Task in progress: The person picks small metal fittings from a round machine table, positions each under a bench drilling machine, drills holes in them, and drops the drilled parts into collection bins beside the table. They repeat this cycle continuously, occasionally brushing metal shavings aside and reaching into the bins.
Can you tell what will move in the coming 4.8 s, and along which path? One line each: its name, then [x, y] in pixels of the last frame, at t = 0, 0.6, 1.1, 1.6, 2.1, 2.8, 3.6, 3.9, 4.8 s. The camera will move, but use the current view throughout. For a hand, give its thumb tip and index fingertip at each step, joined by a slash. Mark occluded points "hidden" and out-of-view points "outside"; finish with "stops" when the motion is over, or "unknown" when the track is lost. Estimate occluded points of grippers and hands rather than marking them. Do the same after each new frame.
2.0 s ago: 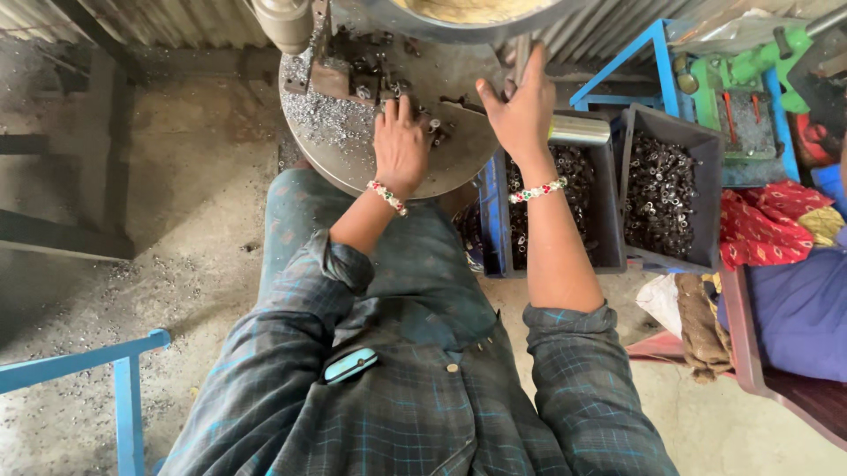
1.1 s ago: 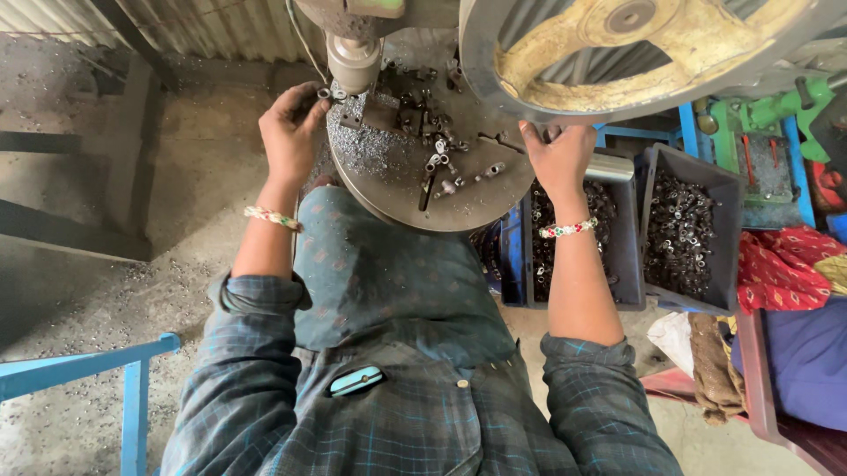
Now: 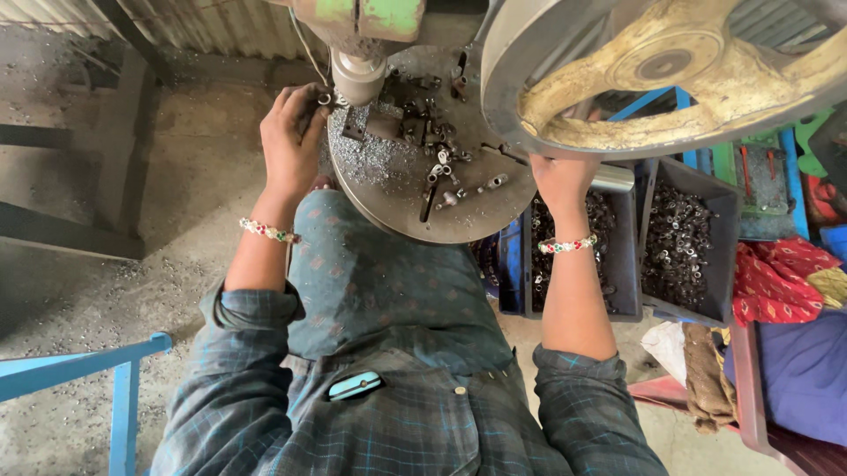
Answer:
drill press feed lever: [582, 108] [583, 105] [617, 148] [647, 186] [553, 131] hidden hidden hidden hidden
small metal fitting: [331, 99] [333, 100] [335, 96] [329, 91] [335, 94] [307, 90] [331, 106] [338, 100] [291, 90]
left hand: [326, 108]/[321, 87] [330, 111]/[331, 86] [327, 93]/[329, 74] [332, 96]/[334, 88] [312, 83]/[310, 100] [288, 75]/[281, 94] [310, 98]/[319, 116] [331, 87]/[323, 100] [256, 74]/[272, 85]
right hand: [524, 134]/[543, 113] [524, 136]/[540, 118] [523, 123]/[556, 100] [527, 24]/outside [518, 136]/[569, 109] [520, 144]/[534, 129] [521, 143]/[541, 123] [520, 140]/[539, 117] [519, 119]/[560, 116]

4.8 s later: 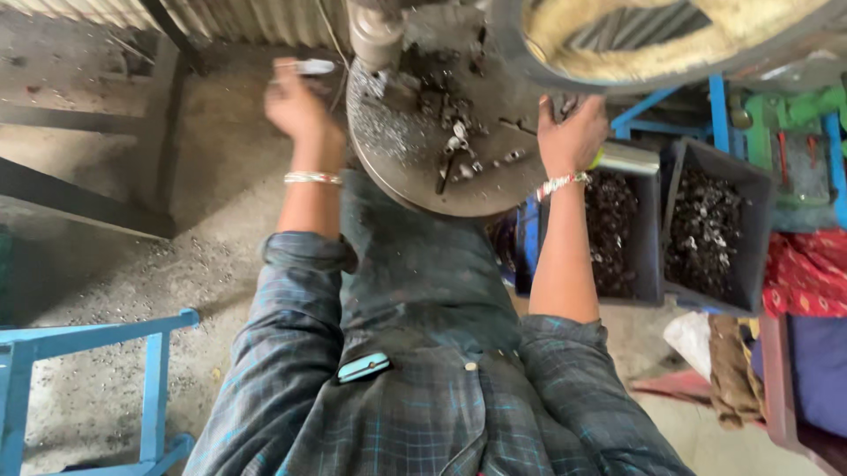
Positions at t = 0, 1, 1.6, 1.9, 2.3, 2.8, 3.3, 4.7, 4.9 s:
drill press feed lever: hidden [578, 99] [572, 105] [572, 107] [570, 116] [663, 161] [572, 109] [672, 167] [691, 158]
small metal fitting: hidden [444, 151] [342, 72] [354, 69] [360, 72] [354, 66] [343, 67] [355, 73] [357, 68]
left hand: [280, 50]/[295, 61] [449, 160]/[435, 147] [342, 91]/[327, 67] [351, 88]/[337, 62] [354, 76]/[358, 68] [354, 74]/[357, 65] [323, 57]/[325, 76] [357, 60]/[356, 63] [360, 57]/[360, 64]
right hand: [540, 96]/[584, 92] [550, 103]/[622, 72] [548, 104]/[586, 96] [548, 105]/[584, 96] [550, 105]/[578, 104] outside [539, 113]/[592, 85] outside [534, 10]/outside

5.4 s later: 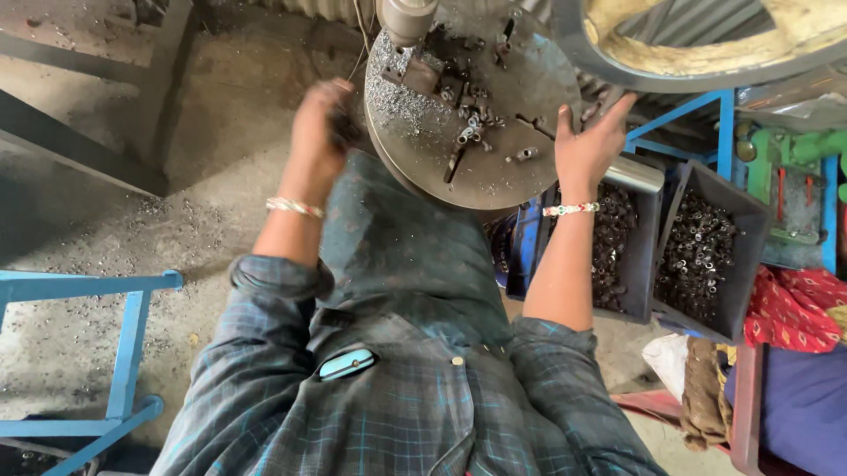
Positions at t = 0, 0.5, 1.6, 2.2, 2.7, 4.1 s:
drill press feed lever: [606, 103] [621, 76] hidden hidden [602, 112] [774, 177]
handful of small metal fittings: hidden [455, 126] [371, 42] [366, 40] [359, 47] [375, 49]
left hand: [338, 89]/[341, 90] [456, 145]/[446, 126] [380, 47]/[385, 37] [367, 35]/[369, 32] [360, 29]/[359, 50] [371, 10]/[377, 10]
right hand: [563, 106]/[639, 87] [563, 103]/[637, 85] [557, 98]/[584, 104] [556, 60]/[596, 48] [557, 118]/[612, 98] [557, 52]/[597, 26]

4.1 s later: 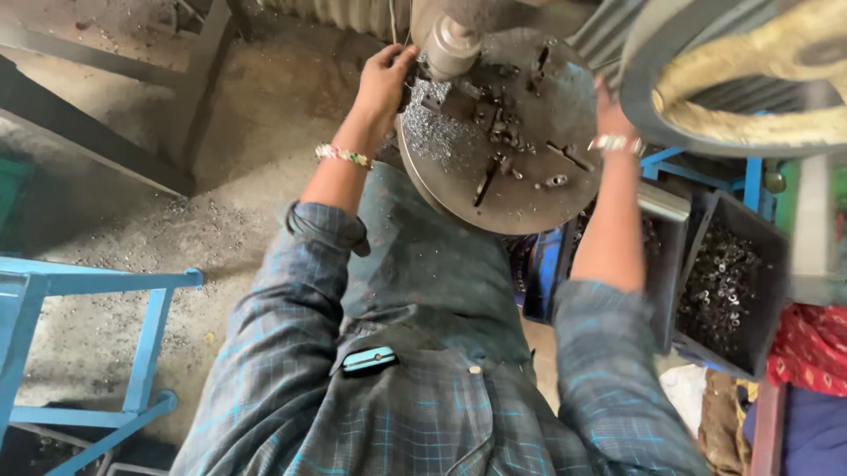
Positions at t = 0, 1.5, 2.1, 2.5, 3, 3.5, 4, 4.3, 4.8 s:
drill press feed lever: [813, 218] [638, 140] [636, 146] [636, 145] [789, 257] [713, 196] [642, 138] [638, 140] [624, 159]
handful of small metal fittings: [412, 71] [375, 73] [395, 67] [405, 62] [402, 79] [378, 63] [393, 73] [398, 68] [401, 80]
left hand: [411, 34]/[416, 34] [400, 70]/[387, 60] [419, 62]/[404, 54] [429, 64]/[423, 60] [416, 68]/[413, 68] [387, 49]/[386, 55] [397, 42]/[390, 63] [404, 41]/[396, 57] [396, 55]/[392, 72]
right hand: [590, 81]/[633, 57] [606, 128]/[627, 141] [605, 130]/[622, 145] [605, 129]/[622, 142] [605, 72]/[634, 52] [592, 114]/[625, 95] [589, 147]/[657, 124] [590, 145]/[641, 133] [592, 147]/[627, 150]

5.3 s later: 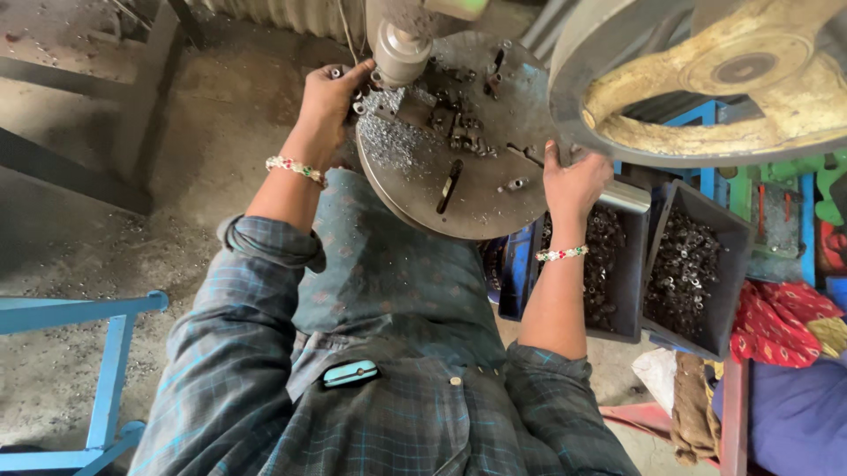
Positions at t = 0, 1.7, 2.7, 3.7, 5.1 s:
drill press feed lever: [580, 153] [584, 105] [593, 118] [621, 91] [617, 84]
small metal fitting: [517, 184] [517, 184] [506, 174] [369, 76] [362, 76]
left hand: [369, 60]/[361, 76] [506, 313]/[547, 287] [506, 187]/[511, 178] [369, 66]/[366, 72] [344, 54]/[343, 70]
right hand: [547, 141]/[575, 137] [535, 132]/[568, 127] [551, 124]/[584, 107] [562, 128]/[579, 122] [547, 140]/[604, 117]

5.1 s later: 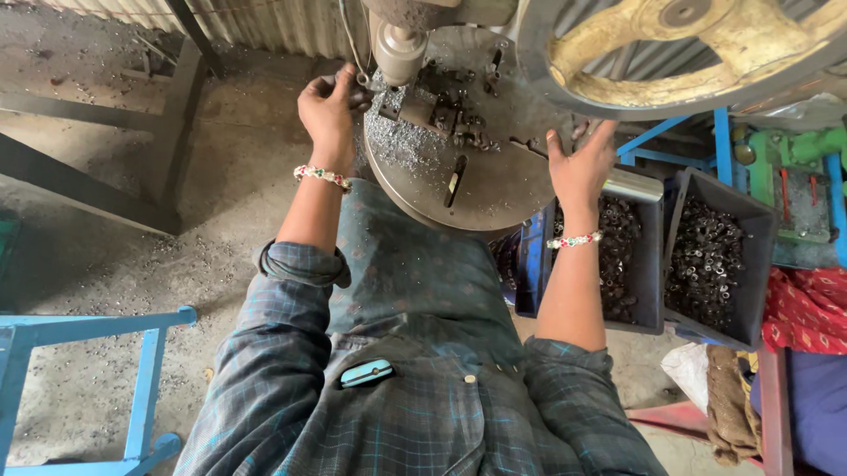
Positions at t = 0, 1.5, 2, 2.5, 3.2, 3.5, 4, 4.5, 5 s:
drill press feed lever: [614, 73] [611, 76] [579, 104] [576, 100] [586, 100] [591, 104] [602, 115] [594, 133] outside
small metal fitting: [365, 83] [292, 65] hidden hidden hidden hidden hidden hidden hidden
pile of metal fittings: [458, 103] [458, 103] [458, 103] [465, 120] [490, 130] [473, 139] [482, 151] stops
small metal fitting: hidden hidden hidden hidden hidden [519, 143] [343, 117] [367, 84] [375, 82]
left hand: [348, 66]/[348, 81] [271, 55]/[286, 71] [486, 121]/[488, 111] [501, 43]/[502, 8] [516, 135]/[522, 119] [528, 160]/[528, 155] [347, 118]/[349, 107] [357, 81]/[358, 74] [370, 77]/[373, 70]
right hand: [549, 134]/[604, 106] [547, 122]/[590, 111] [538, 132]/[595, 110] [536, 132]/[573, 121] [546, 129]/[589, 113] [549, 130]/[595, 112] [558, 130]/[617, 107] [561, 131]/[594, 122] [550, 109]/[576, 104]

